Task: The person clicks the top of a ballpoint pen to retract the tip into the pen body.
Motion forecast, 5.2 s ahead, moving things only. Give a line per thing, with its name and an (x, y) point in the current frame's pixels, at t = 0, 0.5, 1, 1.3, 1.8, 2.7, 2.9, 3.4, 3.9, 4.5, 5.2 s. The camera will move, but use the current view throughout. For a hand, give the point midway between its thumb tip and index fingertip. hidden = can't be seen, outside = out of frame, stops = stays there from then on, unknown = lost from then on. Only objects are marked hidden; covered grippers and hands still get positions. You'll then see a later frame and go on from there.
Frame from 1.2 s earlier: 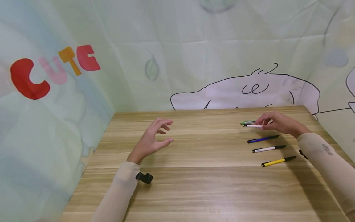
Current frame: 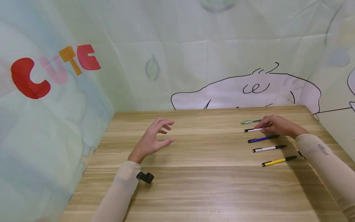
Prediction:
blue pen with black grip: (263, 139) (263, 139) (263, 139) (263, 139) (263, 139) (261, 137) (261, 137) (262, 138) (264, 133) (262, 128) (255, 123)
left hand: (168, 131) (167, 131) (167, 131) (168, 130) (167, 131) (168, 130) (168, 131) (168, 131) (169, 130) (169, 131) (176, 130)
right hand: (249, 130) (251, 126) (252, 128) (252, 131) (250, 135) (251, 138) (251, 138) (252, 138) (254, 133) (252, 128) (245, 123)

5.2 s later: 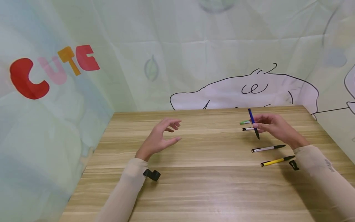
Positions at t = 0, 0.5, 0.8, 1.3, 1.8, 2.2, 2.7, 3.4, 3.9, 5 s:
blue pen with black grip: (254, 123) (249, 122) (248, 122) (247, 121) (243, 121) (240, 121) (238, 121) stops
left hand: (175, 130) (184, 127) (191, 125) (202, 121) (210, 119) (216, 118) (224, 117) (230, 116) stops
right hand: (244, 123) (240, 122) (239, 122) (237, 122) (233, 121) (231, 121) (229, 120) stops

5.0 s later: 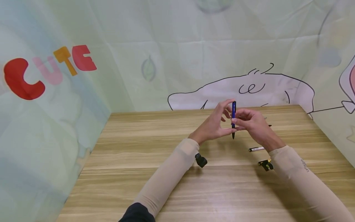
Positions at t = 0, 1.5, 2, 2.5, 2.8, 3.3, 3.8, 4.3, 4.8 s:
blue pen with black grip: (234, 120) (238, 119) (238, 121) (242, 122) (245, 123) (250, 126) (254, 129) (259, 132) (261, 135)
left hand: (227, 115) (200, 119) (185, 123) (173, 126) (168, 127) (164, 130) stops
right hand: (224, 119) (227, 120) (229, 121) (233, 122) (235, 123) (240, 126) (244, 128) (249, 132) (251, 135)

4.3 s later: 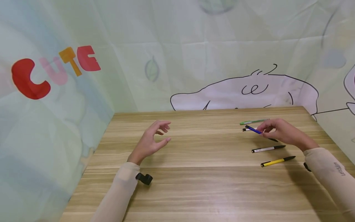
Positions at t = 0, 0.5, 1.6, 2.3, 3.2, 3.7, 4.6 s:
right hand: (251, 133) (253, 136) (252, 138) (252, 136) (253, 140) (253, 144) (253, 149)

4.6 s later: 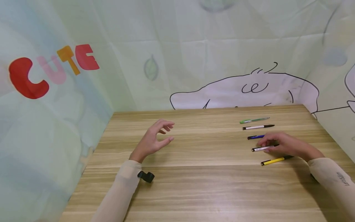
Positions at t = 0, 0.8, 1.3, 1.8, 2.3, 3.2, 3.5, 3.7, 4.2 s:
white pen with black grip: (266, 147) (267, 146) (269, 143) (269, 141) (268, 137) (260, 129) (256, 128) (255, 127) (250, 124)
right hand: (253, 148) (255, 147) (258, 144) (259, 142) (257, 138) (249, 128) (246, 128) (244, 126) (240, 123)

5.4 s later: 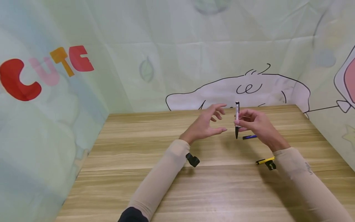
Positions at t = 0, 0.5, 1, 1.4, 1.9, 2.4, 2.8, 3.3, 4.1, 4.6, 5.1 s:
white pen with black grip: (237, 120) (234, 120) (232, 118) (233, 118) (233, 118) (234, 118) (233, 117) (236, 118) (239, 121) (242, 126) (246, 130)
left hand: (219, 117) (223, 115) (226, 114) (227, 114) (228, 114) (229, 113) (226, 111) (213, 113) (190, 122) (179, 125) (171, 128)
right hand: (228, 121) (226, 120) (223, 119) (224, 118) (224, 117) (225, 117) (224, 117) (226, 118) (229, 122) (232, 126) (236, 129)

